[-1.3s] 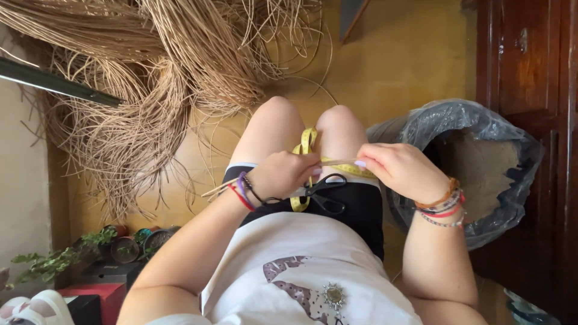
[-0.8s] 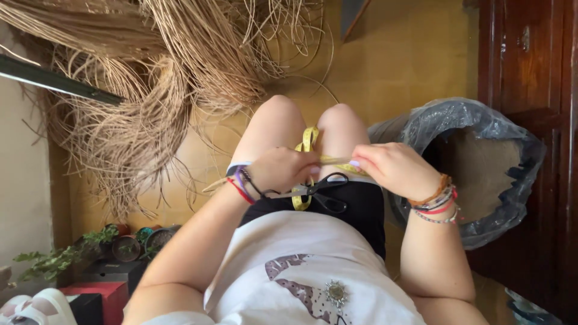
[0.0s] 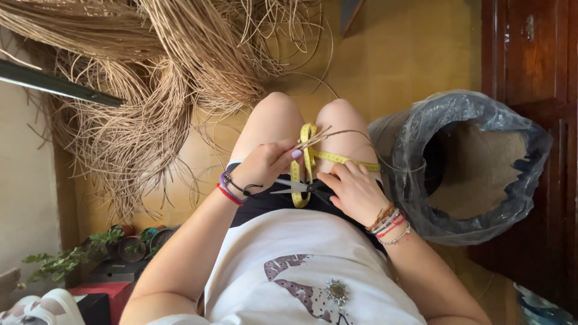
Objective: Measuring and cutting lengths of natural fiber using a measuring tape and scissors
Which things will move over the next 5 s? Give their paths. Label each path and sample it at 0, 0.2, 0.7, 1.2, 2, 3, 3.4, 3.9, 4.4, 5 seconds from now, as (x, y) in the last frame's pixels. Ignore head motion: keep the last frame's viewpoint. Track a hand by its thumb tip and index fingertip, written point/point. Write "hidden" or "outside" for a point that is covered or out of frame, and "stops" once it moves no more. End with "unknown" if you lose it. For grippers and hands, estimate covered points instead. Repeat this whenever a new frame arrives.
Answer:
black-handled scissors: (309, 188) (329, 193) (357, 171) (355, 183) (312, 190) stops
bundle of tan fiber strands: (303, 144) (303, 142) (324, 167) (303, 128) (281, 114) (306, 164) (325, 56) (350, 96) (356, 104) (366, 117)
single thin fiber strand: hidden hidden hidden (377, 163) (391, 160) (420, 168) stops
left hand: (300, 151)/(297, 162) (298, 148)/(290, 163) (319, 174)/(316, 182) (299, 140)/(302, 159) (276, 122)/(280, 141) (305, 168)/(305, 168) (245, 124)/(246, 126) (229, 102)/(226, 96) (249, 103)/(244, 91) (253, 99)/(252, 94)
right hand: (333, 198)/(320, 176) (354, 196)/(339, 179) (363, 195)/(337, 182) (343, 201)/(343, 172) (330, 163)/(327, 158) (302, 171)/(303, 144) (378, 126)/(368, 144) (425, 141)/(403, 171) (435, 157)/(406, 190) (432, 158)/(411, 183)

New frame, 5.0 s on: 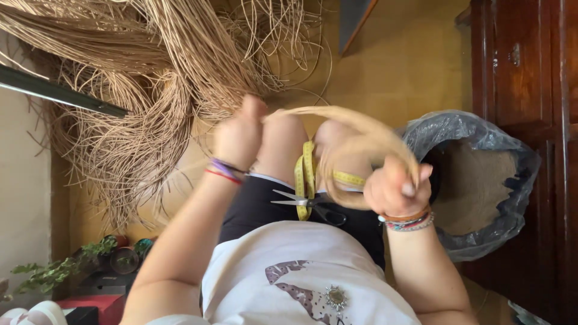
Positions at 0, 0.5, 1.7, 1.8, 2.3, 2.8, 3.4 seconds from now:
bundle of tan fiber strands: (366, 135) (362, 172) (372, 142) (376, 136) (358, 148) (341, 194) (348, 182)
left hand: (257, 115)/(256, 110) (261, 119)/(250, 110) (304, 144)/(298, 134) (318, 187)/(321, 168) (306, 132)/(307, 125) (321, 160)/(315, 161) (353, 176)/(348, 152)
right hand: (429, 176)/(410, 199) (390, 183)/(372, 187) (422, 195)/(399, 192) (373, 161)/(363, 167) (397, 167)/(375, 171) (376, 212)/(360, 200) (351, 212)/(330, 164)

